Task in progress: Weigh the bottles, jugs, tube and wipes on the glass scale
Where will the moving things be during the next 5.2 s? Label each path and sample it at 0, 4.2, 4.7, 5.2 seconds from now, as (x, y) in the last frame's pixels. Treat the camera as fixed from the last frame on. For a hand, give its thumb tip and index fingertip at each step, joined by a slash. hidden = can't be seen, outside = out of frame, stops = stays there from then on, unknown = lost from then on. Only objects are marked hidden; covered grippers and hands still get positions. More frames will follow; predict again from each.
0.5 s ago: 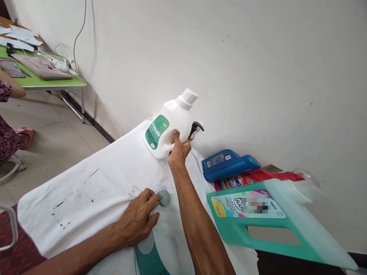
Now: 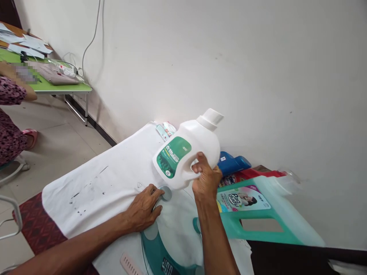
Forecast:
white detergent jug with green label: (189, 152) (262, 266) (266, 268) (277, 249)
right hand: (198, 150)/(204, 164) outside outside outside

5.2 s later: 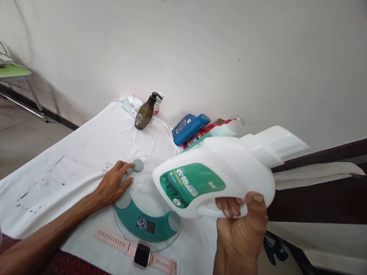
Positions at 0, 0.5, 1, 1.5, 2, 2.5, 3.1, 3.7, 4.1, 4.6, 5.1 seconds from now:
white detergent jug with green label: (215, 177) (199, 134) (187, 132) (190, 133) stops
dark olive pump bottle: (146, 112) (146, 112) (146, 112) (145, 113) (147, 117) (182, 175) (180, 195) stops
right hand: (247, 186)/(243, 208) (210, 129)/(209, 145) (193, 131)/(193, 139) (141, 112)/(152, 110) (141, 112)/(150, 112) (170, 179)/(183, 167) (169, 204)/(181, 187) (205, 203)/(193, 206) (197, 201)/(189, 212) (188, 200)/(185, 214) (187, 203)/(185, 216)

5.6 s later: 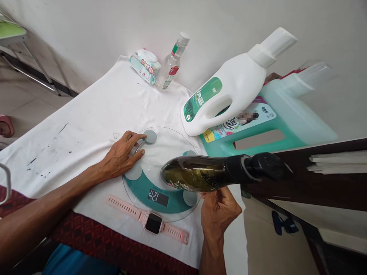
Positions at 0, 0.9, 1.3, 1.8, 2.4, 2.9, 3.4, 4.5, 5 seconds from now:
dark olive pump bottle: (209, 172) (209, 172) (209, 172) (209, 172) (209, 172) (209, 172) (209, 172) (190, 70) (192, 81)
right hand: (210, 180)/(204, 190) (210, 181)/(204, 190) (209, 182)/(203, 190) (210, 182)/(204, 191) (210, 181)/(203, 191) (213, 180)/(205, 191) (249, 195)/(236, 179) (195, 38)/(207, 36) (198, 52)/(218, 56)

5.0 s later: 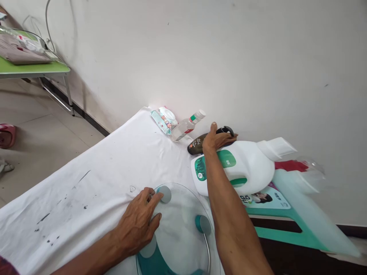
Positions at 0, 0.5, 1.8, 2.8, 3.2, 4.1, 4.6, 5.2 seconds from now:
clear bottle with white cap and green band: (186, 127) (186, 127) (196, 128) (231, 262) (232, 254) (232, 254) outside (267, 256)
left hand: (155, 212)/(164, 196) (155, 212)/(164, 196) (156, 212)/(165, 196) (160, 214)/(163, 197) stops
right hand: (213, 124)/(229, 129) (209, 133)/(229, 137) (205, 114)/(210, 114) outside/(274, 256) outside outside/(277, 262) outside/(262, 268) (288, 252)/(294, 251)

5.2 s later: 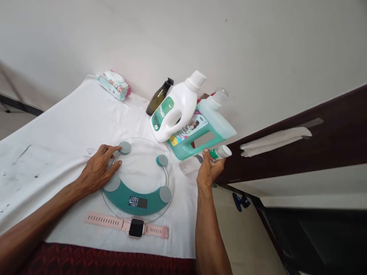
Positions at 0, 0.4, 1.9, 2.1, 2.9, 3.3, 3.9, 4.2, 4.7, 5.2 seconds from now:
pink and teal pack of wipes: (115, 85) (115, 85) (116, 91) (119, 96) (154, 169) stops

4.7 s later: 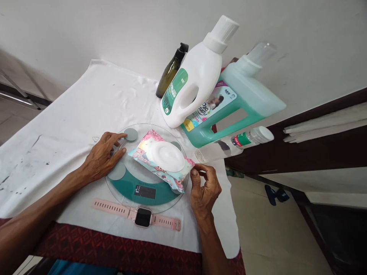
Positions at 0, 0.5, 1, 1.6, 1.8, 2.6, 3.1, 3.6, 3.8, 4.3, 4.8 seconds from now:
white detergent jug with green label: (193, 81) (193, 81) (193, 81) (193, 81) (193, 81) (193, 81) (193, 81) (187, 87) (190, 89) (191, 94) (224, 87)
pink and teal pack of wipes: (162, 160) (162, 160) (162, 159) (160, 157) (161, 157) (140, 94) (144, 101) stops
right hand: (194, 169)/(193, 168) (192, 169)/(191, 168) (158, 181)/(187, 149) (158, 176)/(177, 143) (155, 168)/(169, 146) (136, 98)/(149, 89) (144, 106)/(155, 98) (181, 102)/(195, 102) (188, 94)/(192, 102) (196, 92)/(197, 105) (237, 101)/(232, 115)

